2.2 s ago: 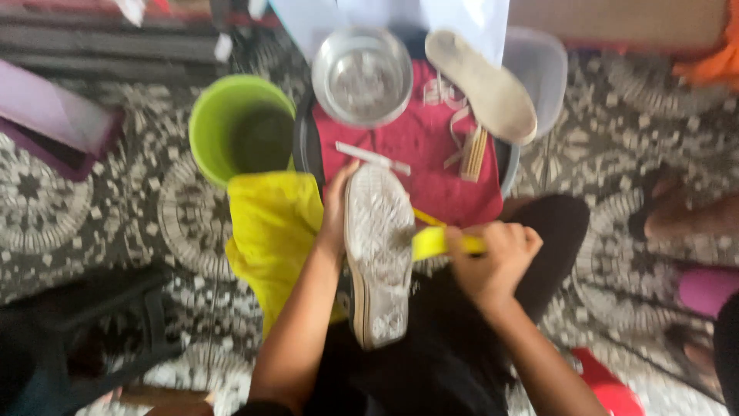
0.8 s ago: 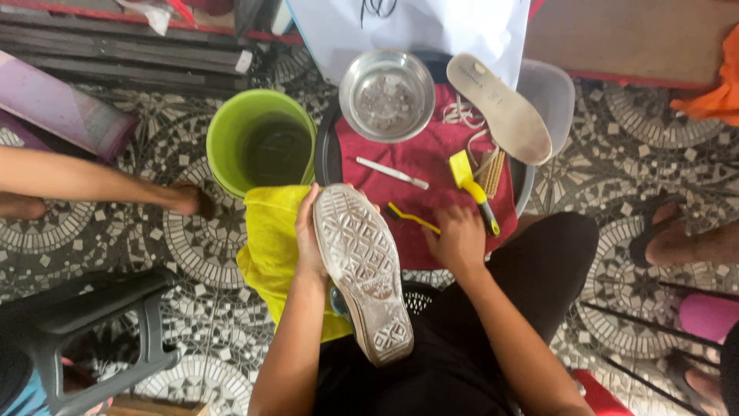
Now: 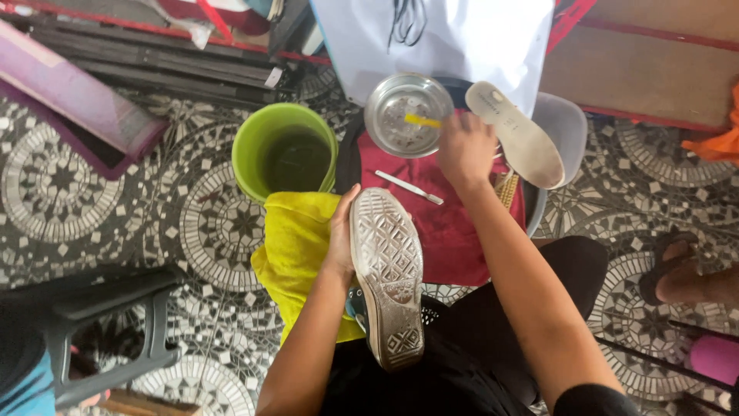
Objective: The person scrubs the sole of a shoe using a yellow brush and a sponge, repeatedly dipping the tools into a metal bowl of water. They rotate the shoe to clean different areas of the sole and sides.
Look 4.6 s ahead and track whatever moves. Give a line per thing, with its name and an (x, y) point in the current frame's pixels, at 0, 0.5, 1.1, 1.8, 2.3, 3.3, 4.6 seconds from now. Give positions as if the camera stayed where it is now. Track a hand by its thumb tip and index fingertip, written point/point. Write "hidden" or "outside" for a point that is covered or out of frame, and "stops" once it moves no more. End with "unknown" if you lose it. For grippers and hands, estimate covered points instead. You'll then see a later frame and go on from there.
teal sneaker with patterned white sole: (387, 275) (400, 274) (409, 273) (407, 275) (401, 269) (407, 267) (387, 201)
slim yellow brush: (439, 124) (464, 166) (444, 243) (436, 248) (434, 283) (445, 293) (488, 227)
left hand: (363, 187)/(391, 190) (371, 186)/(406, 194) (400, 189)/(424, 199) (400, 190)/(424, 202) (391, 188)/(408, 193) (403, 185)/(414, 195) (342, 179)/(339, 136)
right hand: (448, 133)/(449, 126) (471, 160)/(473, 167) (436, 244)/(452, 239) (425, 250)/(442, 245) (427, 287)/(443, 282) (439, 291)/(455, 297) (495, 227)/(493, 231)

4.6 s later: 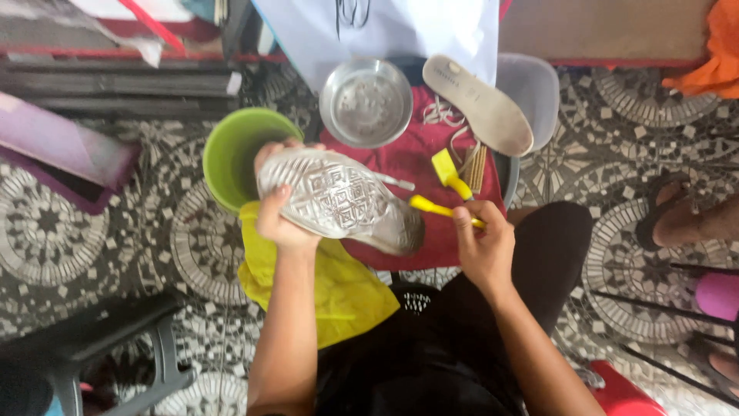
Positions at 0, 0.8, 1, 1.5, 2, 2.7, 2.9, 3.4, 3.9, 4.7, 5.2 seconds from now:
teal sneaker with patterned white sole: (338, 202) (354, 217) (351, 217) (349, 213) (351, 212) (353, 215) (355, 215) (355, 223) (361, 226) stops
slim yellow brush: (448, 211) (403, 220) (393, 238) (389, 230) (390, 213) (408, 213) (389, 218) (420, 210) (407, 211) (431, 205) (416, 232)
left hand: (286, 189)/(276, 145) (313, 215)/(310, 209) (312, 217)/(308, 208) (302, 213)/(304, 203) (304, 214)/(305, 203) (301, 218)/(304, 205) (307, 219)/(307, 206) (313, 230)/(311, 221) (322, 239)/(318, 233) (318, 233)/(317, 227) (314, 231)/(313, 224)
right hand: (460, 208)/(459, 213) (411, 235)/(403, 228) (395, 255)/(388, 248) (394, 247)/(388, 245) (401, 229)/(392, 220) (413, 229)/(407, 216) (400, 236)/(392, 224) (428, 220)/(416, 210) (417, 226)/(412, 225) (438, 217)/(431, 213) (421, 247)/(411, 242)

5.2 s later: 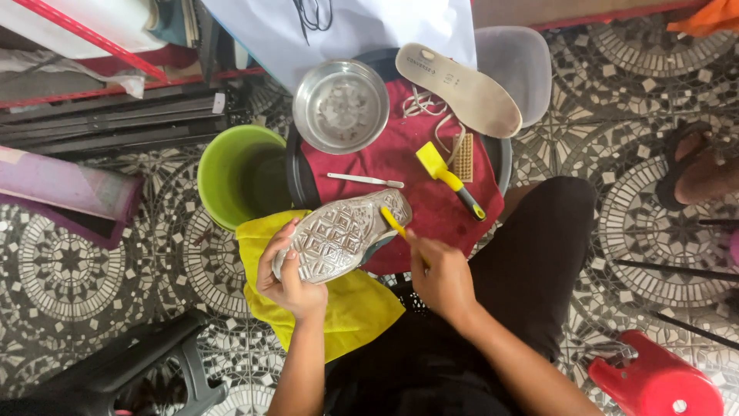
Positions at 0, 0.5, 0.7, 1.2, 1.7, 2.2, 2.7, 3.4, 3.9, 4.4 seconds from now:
slim yellow brush: (404, 235) (409, 215) (412, 222) (410, 223) (429, 222) (423, 206) (440, 230) (414, 242) (400, 250) (424, 237)
left hand: (294, 250)/(292, 244) (289, 250)/(284, 241) (296, 248)/(290, 241) (291, 243)/(286, 236) (294, 245)/(288, 238) (292, 245)/(286, 240) (277, 250)/(273, 244) (287, 253)/(282, 245) (289, 253)/(282, 243) (284, 250)/(278, 240)
right hand: (411, 249)/(401, 246) (413, 232)/(404, 217) (415, 234)/(409, 229) (411, 234)/(412, 240) (434, 235)/(430, 228) (426, 214)/(418, 206) (443, 243)/(437, 233) (415, 253)/(409, 244) (403, 266)/(394, 262) (425, 248)/(419, 243)

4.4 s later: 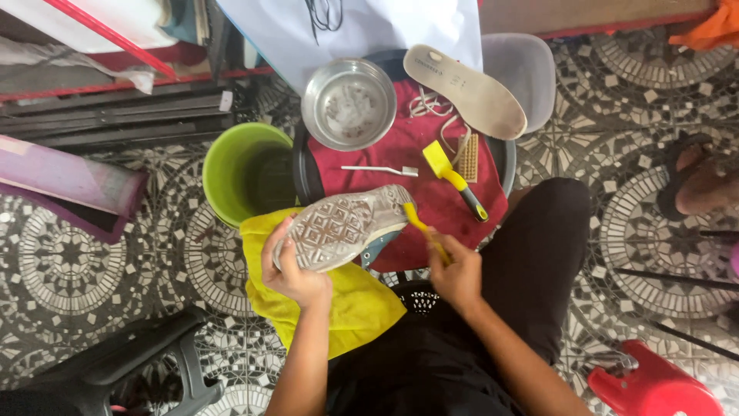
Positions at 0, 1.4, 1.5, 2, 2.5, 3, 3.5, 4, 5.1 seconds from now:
slim yellow brush: (427, 233) (386, 227) (394, 251) (396, 234) (405, 237) (400, 244) (413, 240) (429, 231) (434, 224)
left hand: (289, 242)/(284, 231) (298, 251)/(295, 235) (296, 250)/(295, 234) (309, 254)/(304, 236) (306, 254)/(302, 237) (292, 246)/(291, 231) (295, 246)/(292, 231) (293, 245)/(291, 225) (303, 235)/(296, 220)
right hand: (429, 245)/(422, 240) (396, 240)/(391, 240) (402, 263)/(389, 255) (399, 246)/(396, 243) (409, 251)/(409, 263) (398, 249)/(399, 255) (413, 244)/(414, 254) (431, 235)/(431, 239) (435, 228)/(437, 229)

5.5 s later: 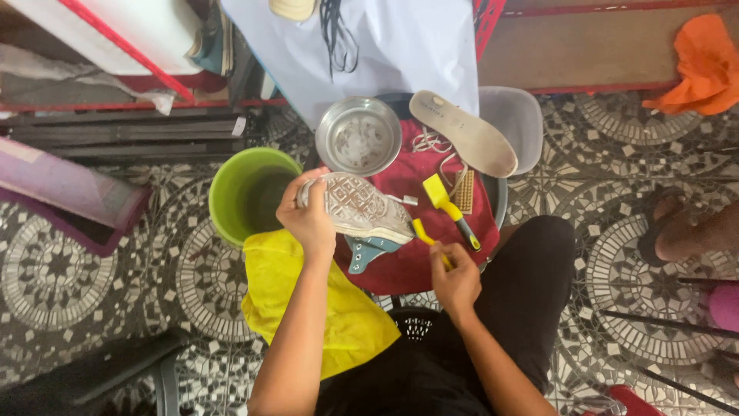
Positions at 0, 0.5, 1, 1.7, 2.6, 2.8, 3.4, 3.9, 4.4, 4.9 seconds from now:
teal sneaker with patterned white sole: (358, 213) (379, 203) (384, 196) (387, 190) (371, 196) (371, 191) (371, 190) (369, 190) (368, 203) (357, 218)
slim yellow brush: (434, 245) (429, 245) (432, 244) (409, 189) (424, 225) (424, 225) (424, 225) (424, 225) (424, 225) (432, 230)
left hand: (327, 180)/(322, 175) (375, 160)/(372, 154) (375, 153)/(378, 147) (360, 147)/(387, 141) (325, 155)/(353, 151) (325, 155)/(351, 149) (330, 154)/(355, 150) (328, 153)/(350, 149) (319, 167)/(344, 162) (302, 194)/(324, 184)
right hand: (434, 250)/(434, 252) (431, 248)/(431, 248) (431, 248)/(432, 247) (411, 200)/(410, 194) outside outside outside outside (425, 255)/(446, 235) (449, 250)/(443, 244)

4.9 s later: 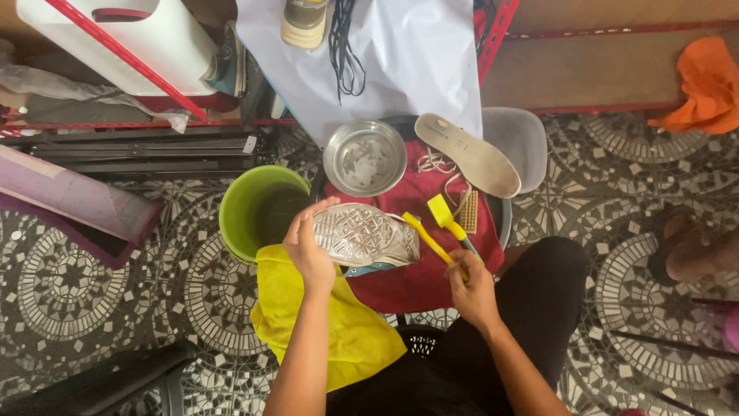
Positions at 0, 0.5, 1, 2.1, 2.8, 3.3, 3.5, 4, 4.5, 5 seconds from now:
teal sneaker with patterned white sole: (361, 236) (356, 250) (356, 248) (362, 245) stops
slim yellow brush: (435, 246) (398, 262) (429, 263) (433, 256) (424, 258) (407, 242) (412, 271) (413, 256) (412, 246) (425, 250)
left hand: (308, 212)/(329, 203) (310, 247)/(313, 231) (306, 243)/(309, 229) (319, 240)/(319, 224) (319, 246)/(319, 231) (323, 246)/(320, 230) (317, 250)/(316, 235) (309, 256)/(320, 237) (317, 250)/(324, 232) (313, 247)/(320, 230)
right hand: (452, 266)/(447, 261) (409, 272)/(405, 295) (436, 270)/(434, 289) (443, 261)/(439, 286) (429, 266)/(429, 289) (412, 248)/(415, 273) (419, 276)/(417, 303) (421, 261)/(417, 279) (417, 252)/(424, 273) (429, 251)/(433, 271)

